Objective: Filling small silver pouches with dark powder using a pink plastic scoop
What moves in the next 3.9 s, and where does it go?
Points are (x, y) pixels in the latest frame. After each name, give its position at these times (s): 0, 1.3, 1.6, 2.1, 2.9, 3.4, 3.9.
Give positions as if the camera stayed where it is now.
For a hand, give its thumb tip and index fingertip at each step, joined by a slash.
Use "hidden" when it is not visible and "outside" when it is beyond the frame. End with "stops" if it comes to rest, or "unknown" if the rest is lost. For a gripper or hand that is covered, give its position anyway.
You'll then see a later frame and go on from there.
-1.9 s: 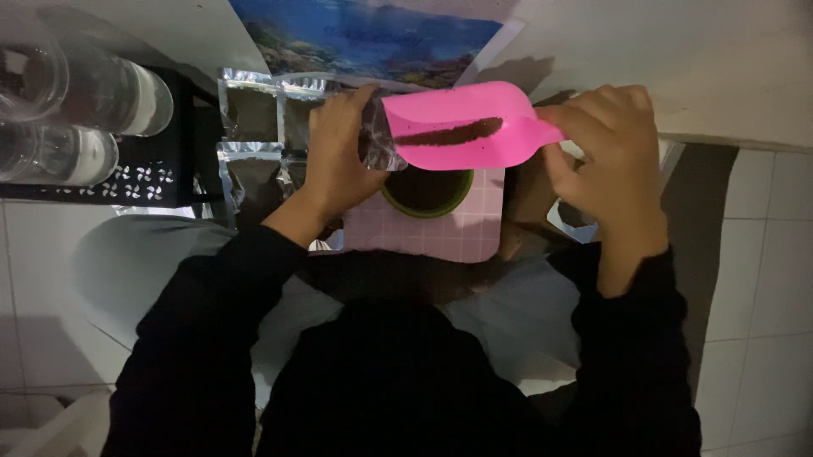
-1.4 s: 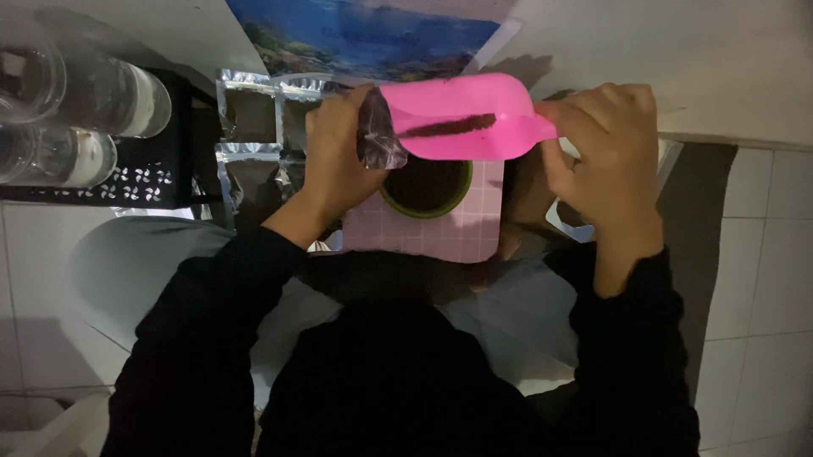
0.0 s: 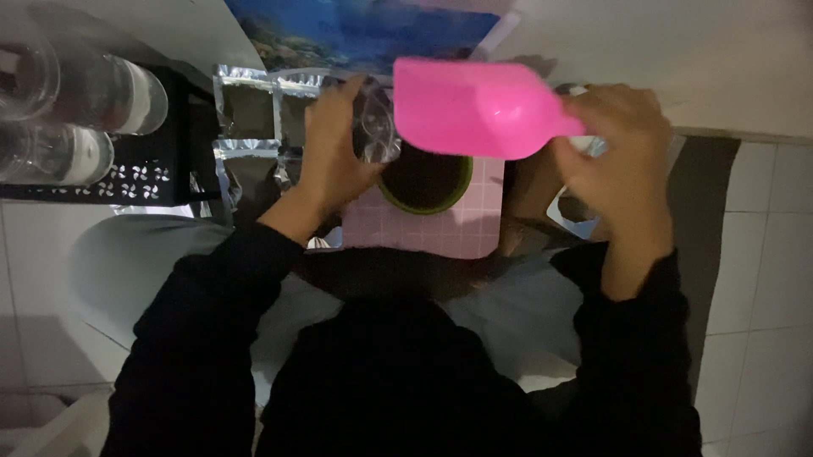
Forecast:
pink plastic scoop: (480, 109) (460, 163) (483, 159) (501, 128) (472, 112) (463, 118) (463, 121)
small silver pouch: (371, 124) (355, 135) (357, 131) (372, 136) (372, 128) stops
left hand: (396, 143)/(372, 78) (389, 139)/(373, 107) (382, 149)/(342, 84) (401, 142)/(387, 106) (395, 136)/(384, 95) (392, 144)/(371, 83) (391, 147)/(369, 81)
right hand: (566, 133)/(558, 109) (499, 178)/(497, 157) (530, 178)/(531, 159) (552, 150)/(554, 140) (545, 128)/(541, 117) (542, 124)/(530, 117) (542, 124)/(529, 116)

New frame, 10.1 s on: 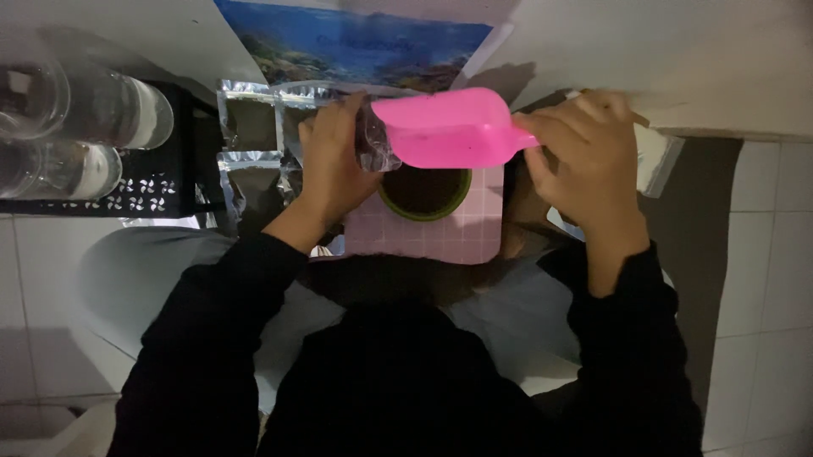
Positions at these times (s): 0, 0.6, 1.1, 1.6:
pink plastic scoop: (451, 128) (485, 112) (468, 157) (447, 163)
right hand: (535, 127)/(515, 125) (552, 129)/(546, 110) (512, 167)/(503, 149) (485, 170)/(478, 146)

